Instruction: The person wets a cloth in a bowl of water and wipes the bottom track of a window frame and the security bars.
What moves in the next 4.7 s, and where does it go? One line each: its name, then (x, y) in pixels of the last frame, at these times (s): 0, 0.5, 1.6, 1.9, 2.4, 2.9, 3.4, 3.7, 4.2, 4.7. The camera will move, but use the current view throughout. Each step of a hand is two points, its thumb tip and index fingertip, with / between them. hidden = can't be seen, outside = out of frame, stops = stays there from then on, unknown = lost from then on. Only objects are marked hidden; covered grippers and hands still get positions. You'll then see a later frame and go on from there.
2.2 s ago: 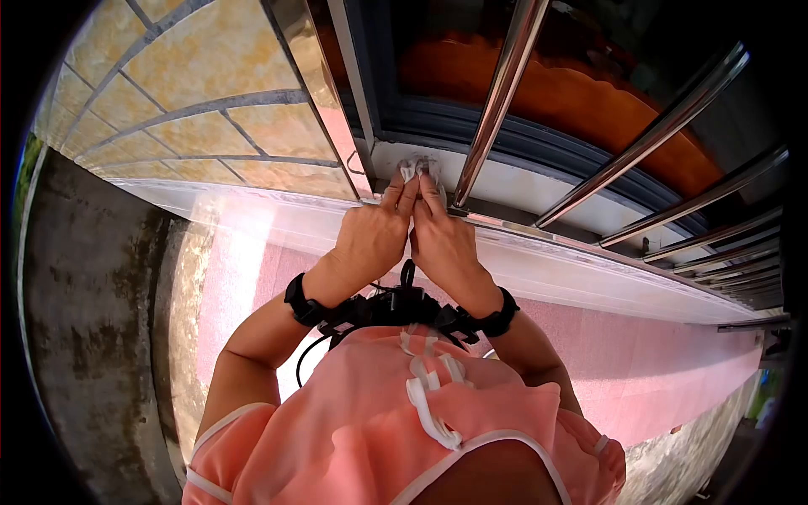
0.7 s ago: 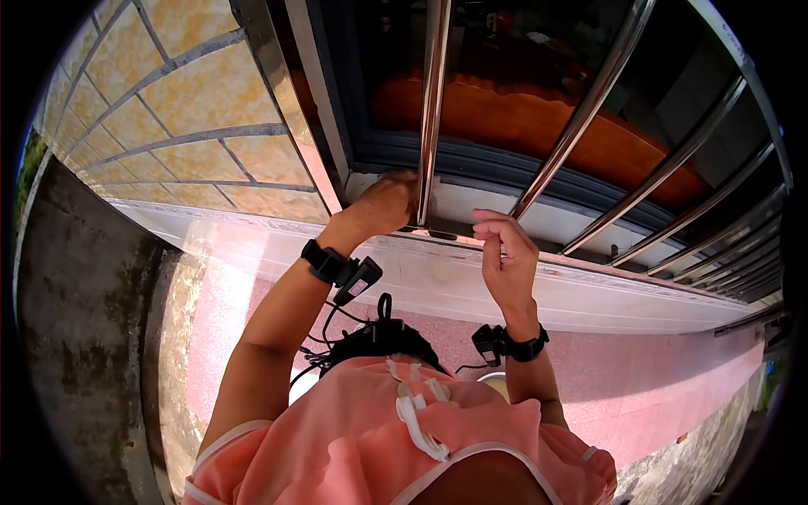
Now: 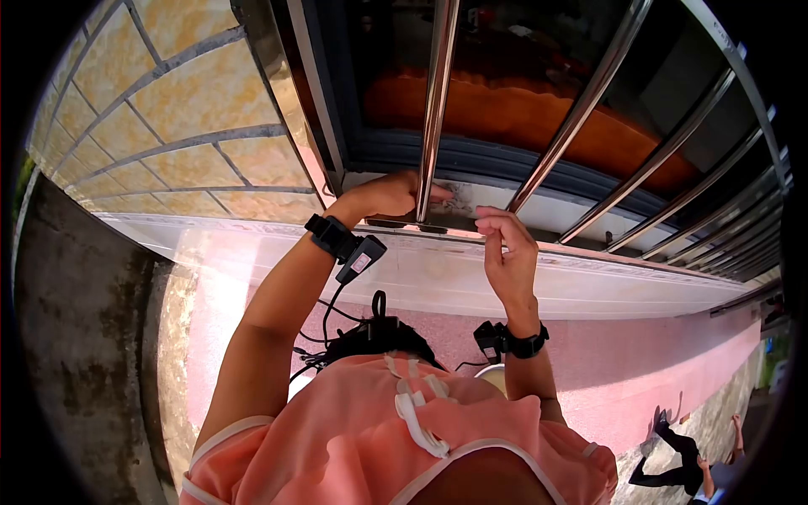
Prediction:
small white cloth: (454, 198) (454, 185) (419, 193) (410, 196) (486, 242) (484, 248) (522, 252) (554, 256) (575, 256) (535, 249)
left hand: (426, 206)/(450, 198) (417, 204)/(450, 171) (387, 207)/(407, 191) (390, 203)/(413, 195) (410, 212)/(438, 196) (441, 274)/(468, 254) (490, 285)/(517, 261) (522, 289)/(549, 267) (543, 281)/(561, 259) (497, 265)/(493, 258)
right hand: (495, 232)/(482, 222) (468, 227)/(464, 193) (400, 242)/(401, 235) (413, 240)/(414, 239) (494, 255)/(498, 255) (489, 266)/(494, 267) (527, 266)/(534, 266) (555, 266)/(561, 268) (577, 265)/(585, 264) (548, 257)/(551, 255)

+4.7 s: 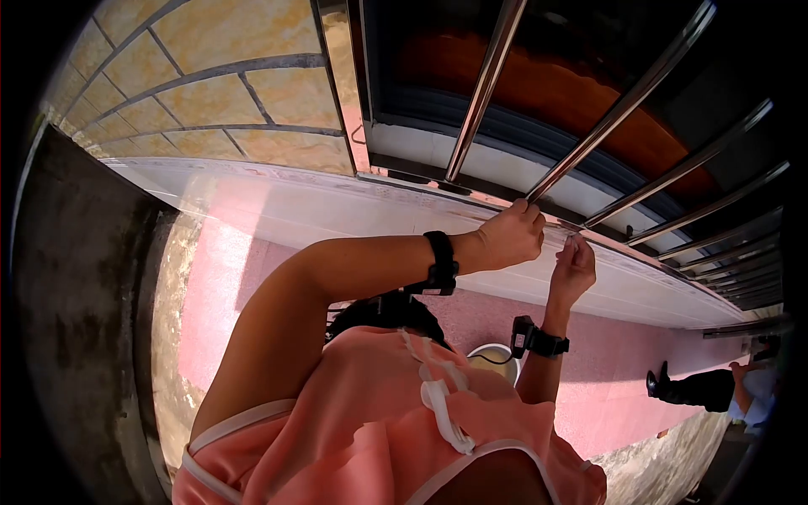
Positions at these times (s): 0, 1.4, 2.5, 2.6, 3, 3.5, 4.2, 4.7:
small white cloth: (559, 229) (541, 236) (340, 182) (338, 183) (342, 185) (340, 189) (353, 184) (402, 195)
left hand: (521, 238)/(518, 231) (527, 217)/(531, 228) (324, 182)/(329, 176) (320, 184)/(325, 180) (313, 194)/(316, 194) (315, 199)/(316, 204) (304, 205)/(316, 210) (317, 209)/(330, 213)
right hand: (570, 240)/(573, 238) (538, 260)/(551, 227) (353, 212)/(356, 174) (353, 210)/(353, 171) (350, 225)/(355, 180) (347, 218)/(353, 176) (350, 215)/(358, 179) (397, 225)/(406, 191)

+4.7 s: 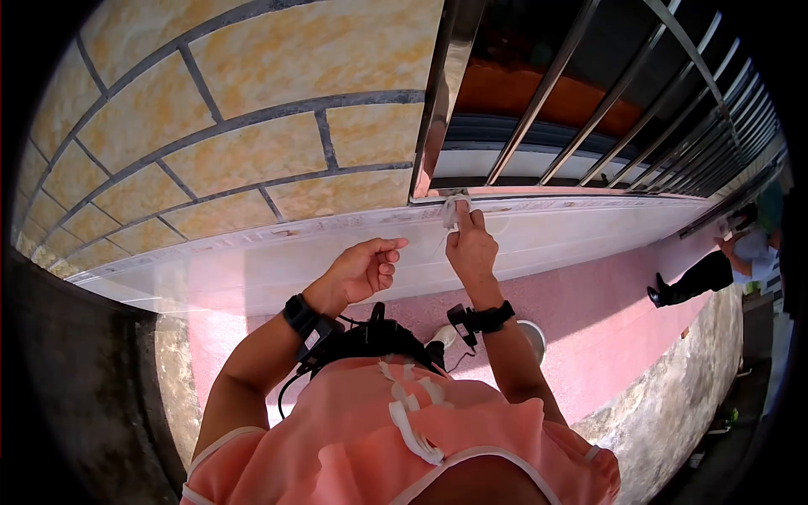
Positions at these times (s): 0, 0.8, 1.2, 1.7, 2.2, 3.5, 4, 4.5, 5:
small white cloth: (453, 208) (405, 213) (433, 207) (378, 220) (527, 205) (615, 199) (595, 195) (588, 201) (600, 203)
left hand: (392, 242)/(404, 243) (379, 224)/(390, 225) (376, 233)/(386, 231) (361, 227)/(367, 221) (355, 230)/(361, 227) (511, 224)/(511, 228) (526, 219)/(525, 223) (536, 222)/(534, 225) (542, 222)/(540, 226)
right hand: (456, 235)/(458, 203) (399, 242)/(411, 204) (433, 241)/(435, 208) (385, 235)/(381, 216) (501, 214)/(522, 206) (591, 201)/(610, 191) (572, 206)/(597, 190) (569, 221)/(586, 202) (599, 209)/(603, 200)

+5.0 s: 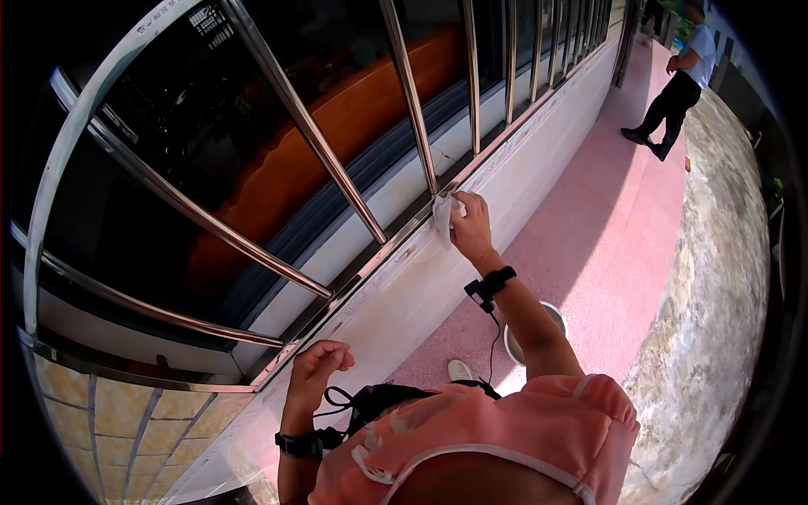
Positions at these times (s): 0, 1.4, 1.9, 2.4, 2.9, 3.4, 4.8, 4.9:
small white cloth: (444, 212) (506, 143) (536, 108) (531, 115) (515, 130) (501, 126) (486, 173) (476, 179)
left hand: (339, 352)/(346, 350) (373, 328)/(380, 327) (363, 326)/(369, 324) (364, 314)/(370, 313) (370, 319)/(377, 316) (383, 324)/(389, 320) unknown
right hand: (452, 217)/(445, 207) (493, 151)/(497, 133) (524, 108)/(528, 102) (534, 129)/(530, 103) (520, 138)/(511, 108) (512, 145)/(499, 116) (491, 189)/(476, 155) (487, 195)/(473, 160)

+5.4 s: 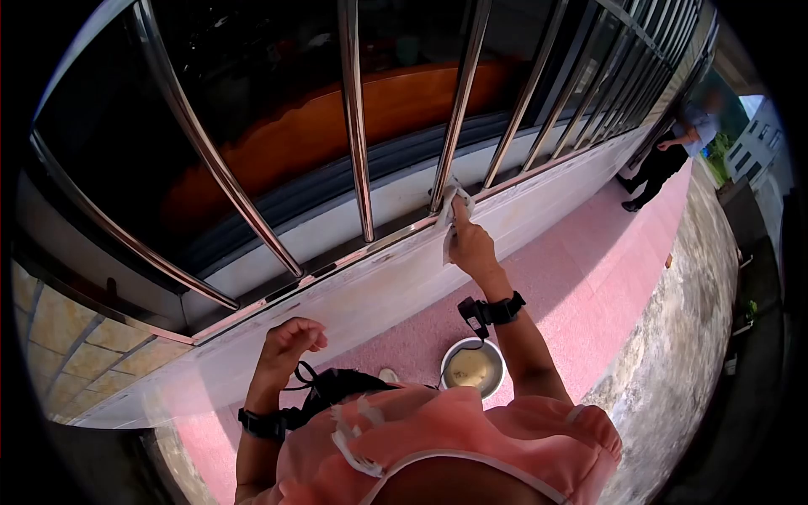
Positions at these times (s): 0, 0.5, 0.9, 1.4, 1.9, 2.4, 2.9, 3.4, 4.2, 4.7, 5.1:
small white cloth: (453, 210) (450, 214) (447, 218) (423, 220) (387, 239) (388, 233) (366, 261) (322, 264) (310, 280) stops
left hand: (314, 331)/(322, 330) (324, 325)/(332, 326) (331, 324)/(339, 322) (311, 328)/(319, 327) (306, 330)/(316, 328) (324, 323)/(334, 322) (314, 320)/(323, 316) (312, 325)/(321, 322) (324, 323)/(332, 323) stops
right hand: (455, 236)/(457, 196) (462, 238)/(447, 203) (451, 244)/(447, 214) (424, 252)/(432, 211) (394, 269)/(383, 228) (398, 251)/(380, 219) (386, 284)/(364, 252) (334, 297)/(319, 252) (327, 313)/(312, 265) stops

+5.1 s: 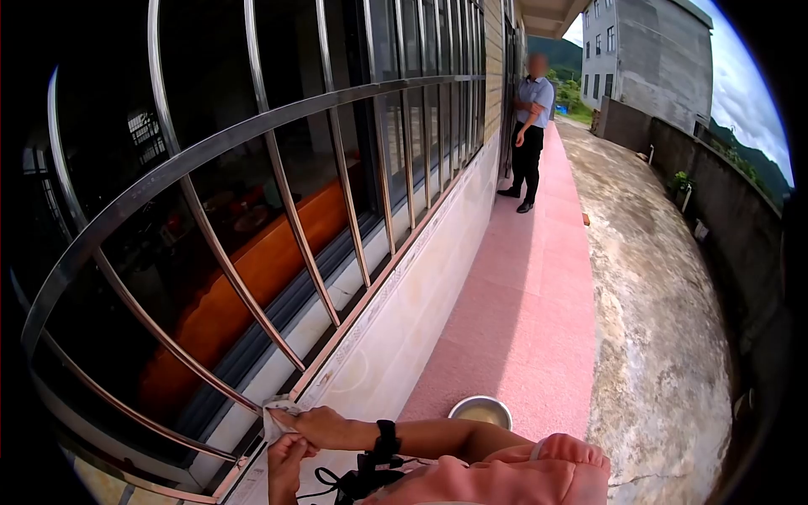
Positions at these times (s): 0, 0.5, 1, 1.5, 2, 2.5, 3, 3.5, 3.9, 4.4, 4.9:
small white cloth: (278, 417) (278, 416) (282, 409) (287, 388) (280, 398) (279, 399) (285, 414) (261, 416) (256, 425) (245, 441) (248, 450)
left hand: (304, 440)/(308, 440) (302, 443)/(308, 441) (295, 442)/(300, 439) (250, 417)/(240, 396) (271, 420)/(270, 409) (239, 457)/(236, 447) (225, 468)/(221, 459) (216, 471)/(211, 463) (207, 490)/(202, 482) (216, 492)/(211, 484) (215, 484)/(210, 476)
right hand: (299, 436)/(273, 407) (306, 432)/(270, 403) (305, 429)/(270, 402) (315, 405)/(283, 377) (298, 420)/(270, 395) (300, 424)/(271, 393) (314, 433)/(277, 412) (285, 440)/(259, 409) (273, 452)/(245, 419) (266, 462)/(234, 442) (275, 472)/(243, 453)

